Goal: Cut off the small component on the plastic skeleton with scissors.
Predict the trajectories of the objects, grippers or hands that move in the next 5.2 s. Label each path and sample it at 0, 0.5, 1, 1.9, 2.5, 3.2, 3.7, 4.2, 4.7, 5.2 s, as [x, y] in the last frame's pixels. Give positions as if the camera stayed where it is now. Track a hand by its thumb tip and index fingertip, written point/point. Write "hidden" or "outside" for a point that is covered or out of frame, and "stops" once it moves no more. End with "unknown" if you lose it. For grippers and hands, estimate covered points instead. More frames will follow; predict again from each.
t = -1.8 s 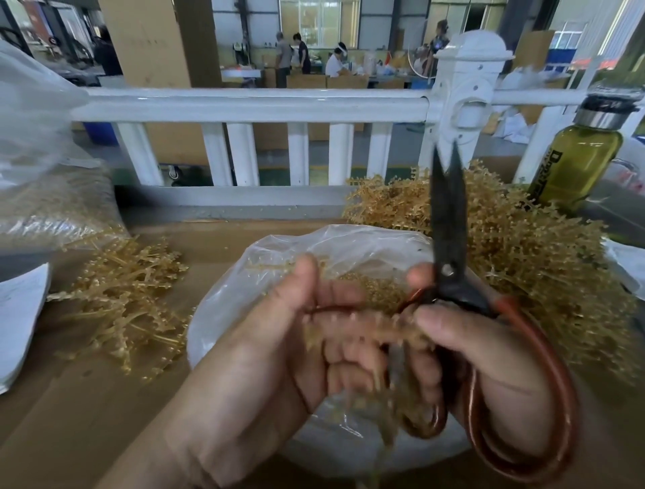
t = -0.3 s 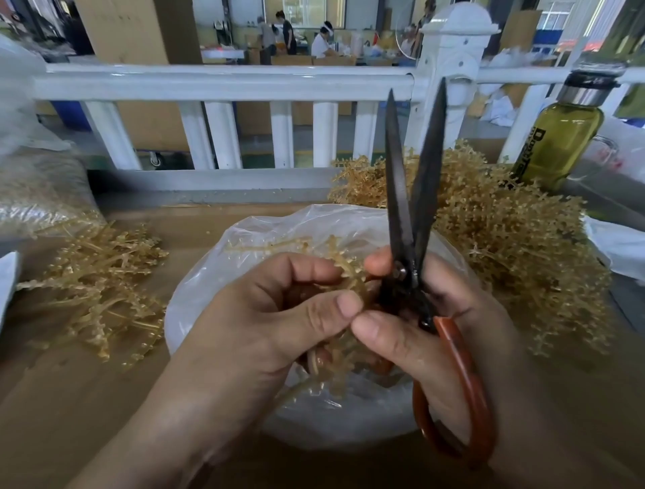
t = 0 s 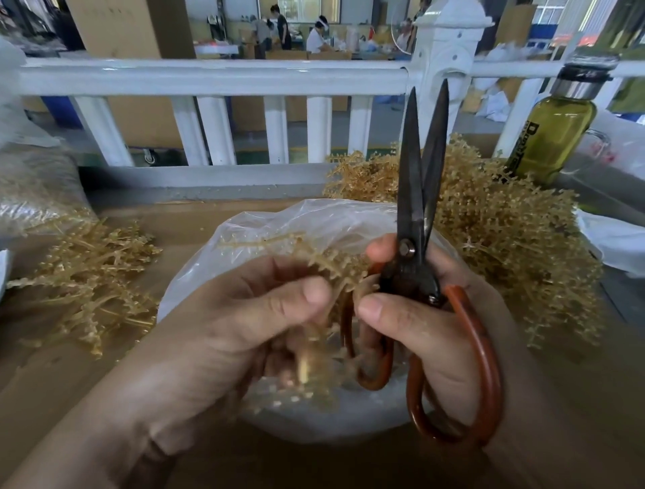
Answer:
red-handled scissors: [411, 262] [465, 245] [433, 253] [415, 260] [391, 278] [370, 298] [379, 303] stops
amber plastic skeleton sprig: [322, 313] [367, 277] [343, 269] [328, 294] [266, 262] [257, 253] [276, 266] [275, 266] [275, 263] [270, 264]
left hand: [336, 308]/[338, 278] [395, 346]/[380, 346] [401, 313]/[350, 282] [347, 295]/[334, 298] [274, 248]/[276, 246] [267, 248]/[265, 235] [288, 263]/[288, 251] [288, 264]/[285, 256] stops
right hand: [359, 307]/[369, 255] [387, 275]/[410, 220] [376, 284]/[394, 243] [356, 307]/[369, 247] [363, 324]/[352, 261] [346, 353]/[341, 288] [348, 354]/[348, 299] [348, 348]/[353, 300] [348, 346]/[354, 304] [344, 339]/[357, 319]

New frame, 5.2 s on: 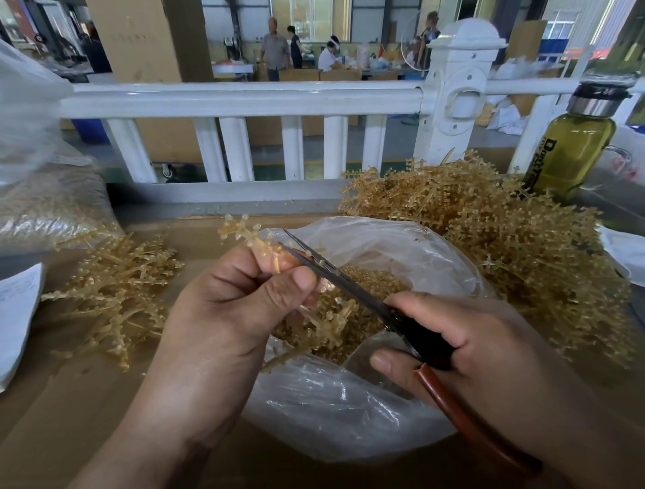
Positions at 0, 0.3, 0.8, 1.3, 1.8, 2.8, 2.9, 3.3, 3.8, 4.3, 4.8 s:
left hand: [319, 281]/[309, 275] [317, 279]/[310, 275] [308, 284]/[312, 279] [320, 279]/[316, 273] [313, 279]/[311, 277] [305, 281]/[312, 284] [315, 279]/[313, 279] [307, 276]/[308, 283] [310, 276]/[307, 284] [313, 277]/[310, 284] [316, 282]/[313, 287]
right hand: [372, 360]/[382, 339] [375, 357]/[385, 339] [372, 363]/[382, 334] [378, 357]/[384, 331] [377, 352]/[389, 337] [381, 350]/[391, 336] [380, 350]/[395, 336] [382, 347]/[391, 340] [380, 352]/[390, 338] [378, 358]/[382, 332] [381, 352]/[392, 341]

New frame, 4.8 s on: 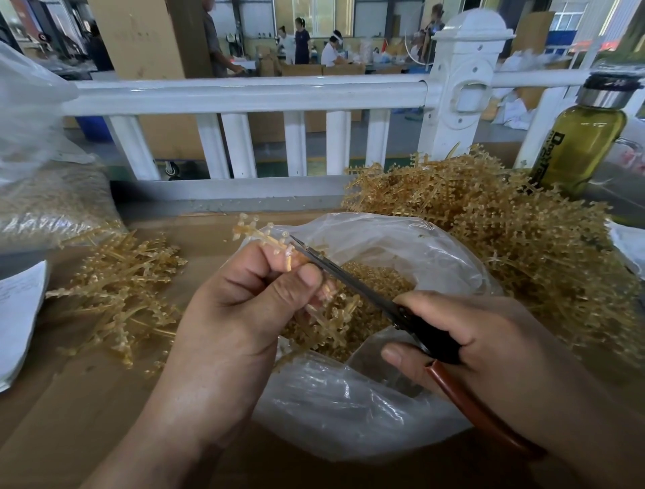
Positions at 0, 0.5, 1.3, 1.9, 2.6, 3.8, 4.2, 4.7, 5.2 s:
left hand: [318, 279]/[315, 284] [315, 278]/[308, 286] [313, 280]/[305, 287] [306, 269]/[302, 282] [307, 269]/[303, 284] [308, 265]/[303, 283] [319, 267]/[302, 283] [308, 272]/[301, 285] [318, 269]/[303, 284]
right hand: [384, 350]/[396, 340] [386, 350]/[395, 340] [385, 349]/[389, 329] [382, 350]/[382, 323] [381, 345]/[386, 331] [383, 343]/[396, 337] [376, 354]/[380, 325] [377, 349]/[387, 328] [378, 348]/[389, 340]

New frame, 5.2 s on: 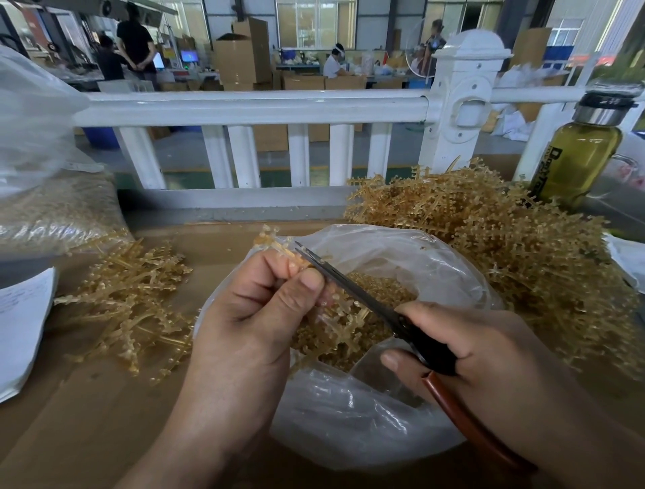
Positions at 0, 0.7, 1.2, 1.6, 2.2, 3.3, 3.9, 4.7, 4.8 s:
left hand: [329, 279]/[314, 294] [317, 278]/[314, 295] [315, 273]/[298, 284] [315, 274]/[306, 285] [310, 277]/[310, 286] [302, 273]/[300, 282] [306, 275]/[299, 284] [318, 281]/[315, 297] [318, 278]/[314, 294]
right hand: [386, 357]/[395, 349] [385, 353]/[400, 352] [372, 375]/[373, 349] [379, 377]/[384, 340] [383, 355]/[383, 308] [382, 366]/[381, 326] [387, 364]/[390, 328] [392, 356]/[392, 332] [391, 358]/[392, 337]

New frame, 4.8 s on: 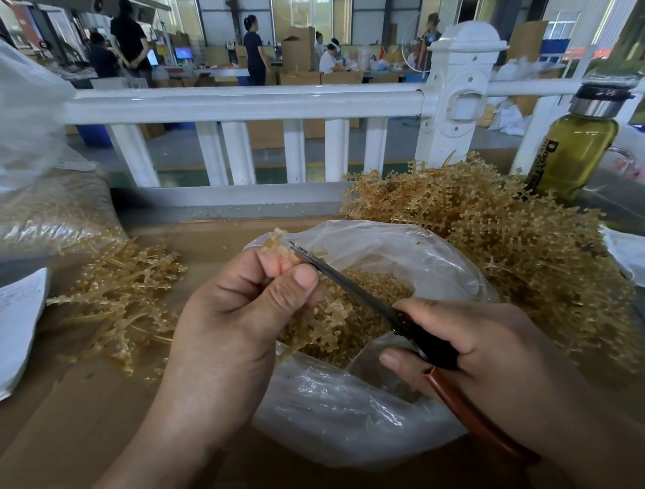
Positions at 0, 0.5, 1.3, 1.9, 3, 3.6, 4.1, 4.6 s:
amber plastic skeleton sprig: [309, 291] [305, 291] [314, 298] [317, 298] [313, 300] [313, 299] [320, 299] [324, 299]
left hand: [309, 275]/[306, 292] [300, 268]/[299, 291] [305, 274]/[309, 289] [309, 275]/[313, 290] [297, 268]/[300, 277] [288, 263]/[299, 288] [300, 267]/[308, 284] [299, 268]/[307, 283]
right hand: [384, 355]/[386, 334] [380, 360]/[378, 328] [383, 360]/[386, 329] [385, 359]/[386, 329] [380, 360]/[383, 337] [375, 356]/[376, 322] [380, 357]/[378, 325] [385, 354]/[390, 328]

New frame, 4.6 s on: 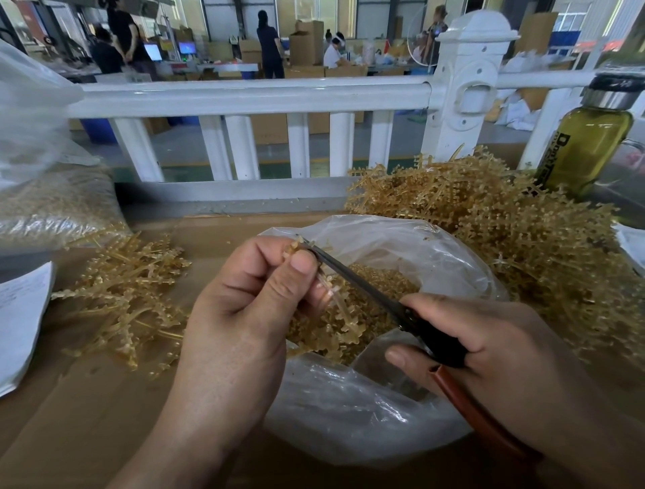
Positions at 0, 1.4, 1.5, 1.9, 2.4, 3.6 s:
red-handled scissors: [413, 322] [409, 321] [410, 321] [409, 322] [408, 323] [423, 304]
amber plastic skeleton sprig: [329, 295] [327, 320] [328, 319] [329, 322] [326, 323] [334, 331]
left hand: [304, 264]/[312, 279] [322, 269]/[314, 285] [315, 270]/[312, 284] [316, 272]/[315, 283] [315, 275]/[314, 280] [313, 262]/[316, 282]
right hand: [391, 352]/[397, 325] [387, 355]/[387, 315] [386, 354]/[388, 321] [388, 358]/[388, 321] [387, 354]/[386, 330] [394, 349]/[380, 294]

